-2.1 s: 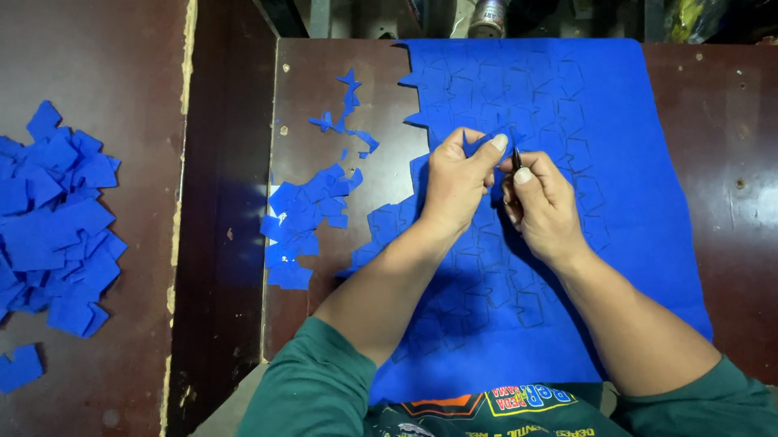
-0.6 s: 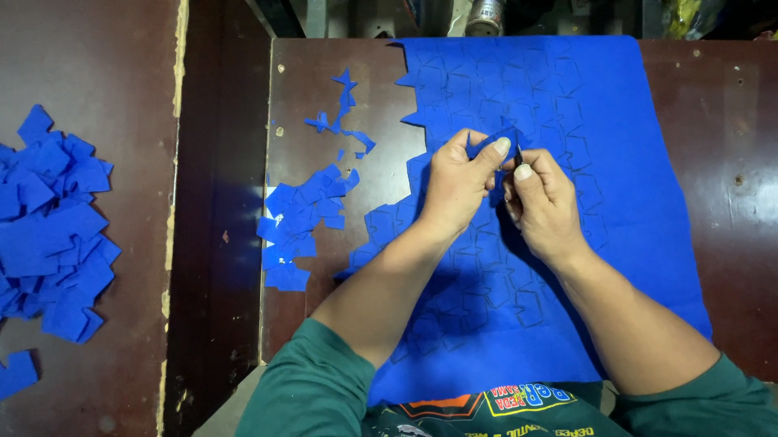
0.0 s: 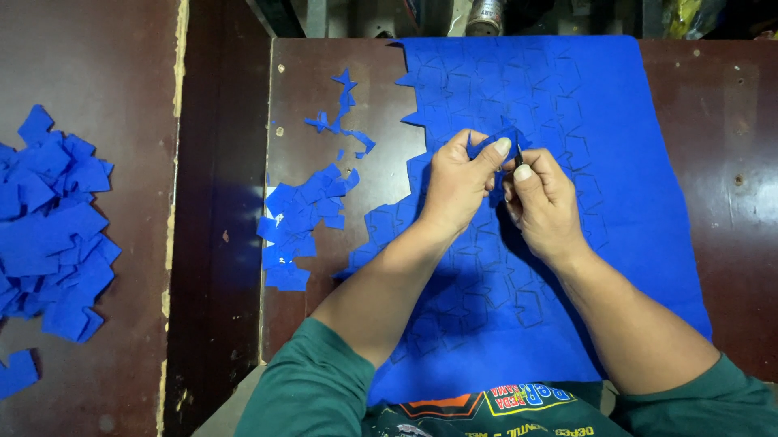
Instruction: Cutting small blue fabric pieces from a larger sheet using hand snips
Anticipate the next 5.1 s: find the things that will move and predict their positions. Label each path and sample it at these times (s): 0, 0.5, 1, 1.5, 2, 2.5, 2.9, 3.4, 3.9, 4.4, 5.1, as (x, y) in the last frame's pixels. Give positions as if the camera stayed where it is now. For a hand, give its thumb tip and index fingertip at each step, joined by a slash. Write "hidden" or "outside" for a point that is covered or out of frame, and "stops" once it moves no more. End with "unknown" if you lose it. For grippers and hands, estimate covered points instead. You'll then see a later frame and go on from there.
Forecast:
red-handled thread snips: (518, 166) (519, 166) (526, 162) (528, 160) (535, 156) (558, 161) (535, 176) (506, 172) (513, 167) stops
small blue fabric piece: (500, 143) (501, 147) (507, 150) (511, 153) (511, 152) (516, 161) (499, 147) (485, 137) (492, 141) (495, 141) (501, 141)
left hand: (509, 139)/(500, 150) (512, 143)/(503, 155) (514, 147)/(504, 156) (518, 152)/(507, 161) (518, 153)/(506, 164) (517, 172)/(509, 151) (500, 148)/(494, 148) (482, 134)/(481, 137) (491, 137)/(489, 142) (492, 139)/(491, 143) (497, 146)/(498, 148)
right hand: (522, 165)/(506, 167) (522, 163)/(507, 167) (527, 162)/(514, 172) (531, 160)/(518, 169) (538, 156)/(523, 164) (530, 160)/(544, 143) (548, 154)/(524, 147) (512, 173)/(491, 175) (516, 168)/(498, 173) stops

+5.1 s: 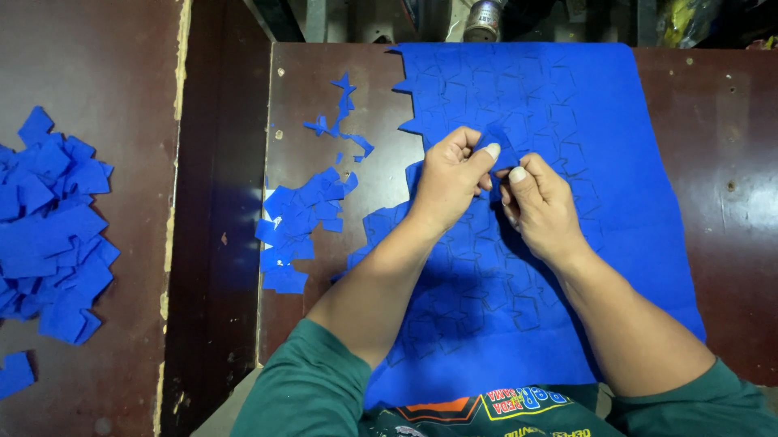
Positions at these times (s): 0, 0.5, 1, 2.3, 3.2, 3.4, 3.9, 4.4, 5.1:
red-handled thread snips: (515, 172) (515, 167) (517, 171) (525, 161) (556, 167) (528, 181) (510, 170) stops
small blue fabric piece: (498, 146) (494, 143) (494, 142) (506, 155) (518, 157) (498, 142) stops
left hand: (494, 151)/(496, 153) (482, 141)/(493, 149) (479, 138)/(492, 144) (493, 150)/(503, 162) (502, 162)/(503, 161) (483, 143)/(483, 145) stops
right hand: (517, 170)/(501, 179) (518, 169)/(499, 174) (524, 164)/(499, 167) (529, 163)/(512, 167) (536, 153)/(544, 155) (538, 160)/(512, 151) (516, 174)/(494, 175) stops

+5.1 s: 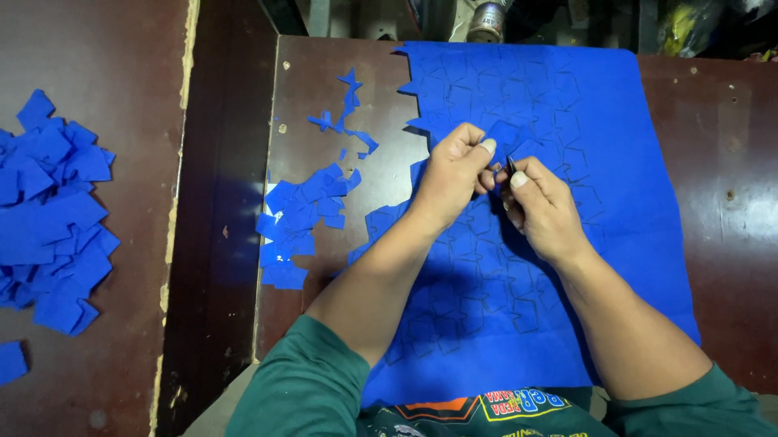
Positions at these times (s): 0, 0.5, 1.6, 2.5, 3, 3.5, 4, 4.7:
red-handled thread snips: (512, 171) (520, 168) (507, 199) stops
small blue fabric piece: (508, 138) (511, 142) (503, 168) stops
left hand: (492, 144)/(494, 150) (495, 146)/(499, 153) (485, 173)/(488, 172) stops
right hand: (516, 175)/(498, 180) (523, 172)/(504, 174) (512, 204)/(491, 208) (510, 198)/(491, 207) stops

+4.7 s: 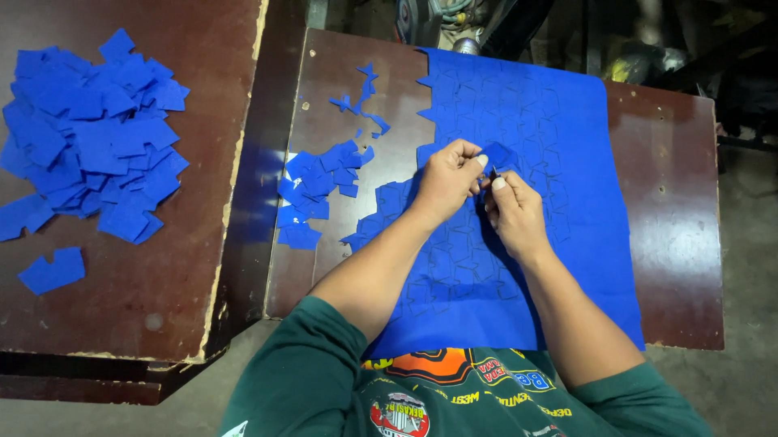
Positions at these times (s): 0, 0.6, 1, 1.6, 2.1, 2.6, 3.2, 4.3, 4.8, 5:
red-handled thread snips: (494, 177) (509, 183) (509, 184) (502, 197) (506, 201) (504, 184) (500, 179) (500, 178) (511, 181) (513, 184)
left hand: (481, 160)/(484, 160) (484, 169)/(487, 163) (491, 174)/(493, 166) (486, 160)/(483, 159) (486, 162)/(484, 161) (489, 166)/(486, 164) (489, 167)/(486, 165) (489, 168)/(487, 166) (489, 169)/(485, 164) (491, 178)/(493, 166)
right hand: (499, 178)/(484, 187) (499, 184)/(497, 187) (494, 186)/(496, 199) (503, 179)/(487, 196) (507, 181)/(489, 200) (505, 182)/(491, 189) (502, 176)/(488, 193) (503, 178)/(489, 189) (507, 183)/(500, 184) (496, 183)/(499, 184)

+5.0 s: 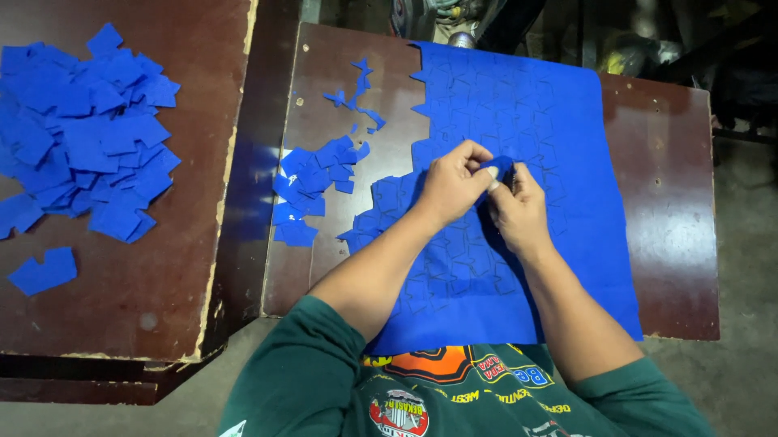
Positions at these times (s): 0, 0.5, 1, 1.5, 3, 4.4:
red-handled thread snips: (509, 180) (499, 189) (493, 181) (490, 177) (494, 175) (534, 179)
small blue fabric piece: (501, 165) (476, 151) (481, 160) (483, 157) (485, 159) (493, 170)
left hand: (488, 174)/(490, 161) (468, 152)/(464, 148) (476, 161)/(476, 153) (481, 165)/(481, 161) (484, 173)/(486, 169) (478, 175)/(492, 163)
right hand: (492, 179)/(495, 180) (501, 184)/(491, 166) (497, 181)/(482, 181) (494, 179)/(480, 182) (498, 178)/(487, 184) (518, 171)/(525, 161)

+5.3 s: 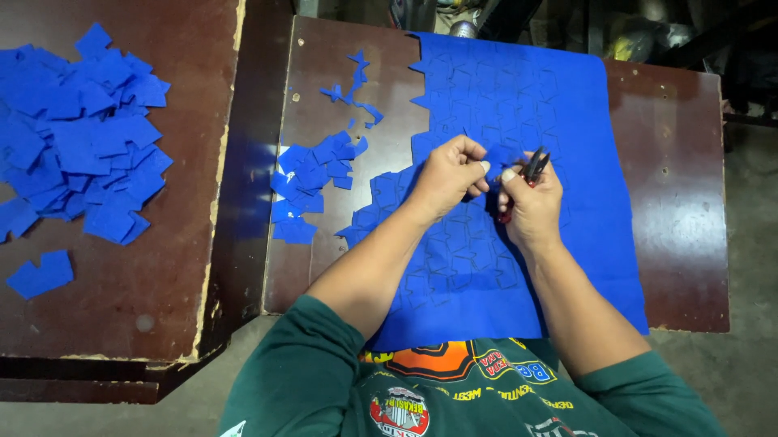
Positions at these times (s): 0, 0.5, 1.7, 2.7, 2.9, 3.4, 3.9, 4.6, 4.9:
red-handled thread snips: (530, 175) (502, 180) (491, 182) (489, 176) (488, 172) (487, 171) (522, 174) (512, 172) (504, 184)
small blue fabric piece: (502, 160) (480, 133) (484, 143) (492, 149) (492, 149) (489, 148) (497, 157) (486, 167) (481, 143)
left hand: (484, 168)/(484, 157) (469, 145)/(469, 139) (466, 136)/(477, 128) (477, 147)/(488, 131) (477, 148)/(488, 131) (476, 148)/(486, 130) (477, 156)/(469, 101) (480, 170)/(485, 159) (471, 148)/(467, 146)
right hand: (504, 172)/(522, 159) (506, 172)/(491, 158) (496, 176)/(478, 179) (492, 173)/(475, 179) (491, 174)/(477, 180) (488, 173)/(476, 182) (518, 162)/(511, 146) (494, 168)/(491, 167) (513, 164)/(496, 156)

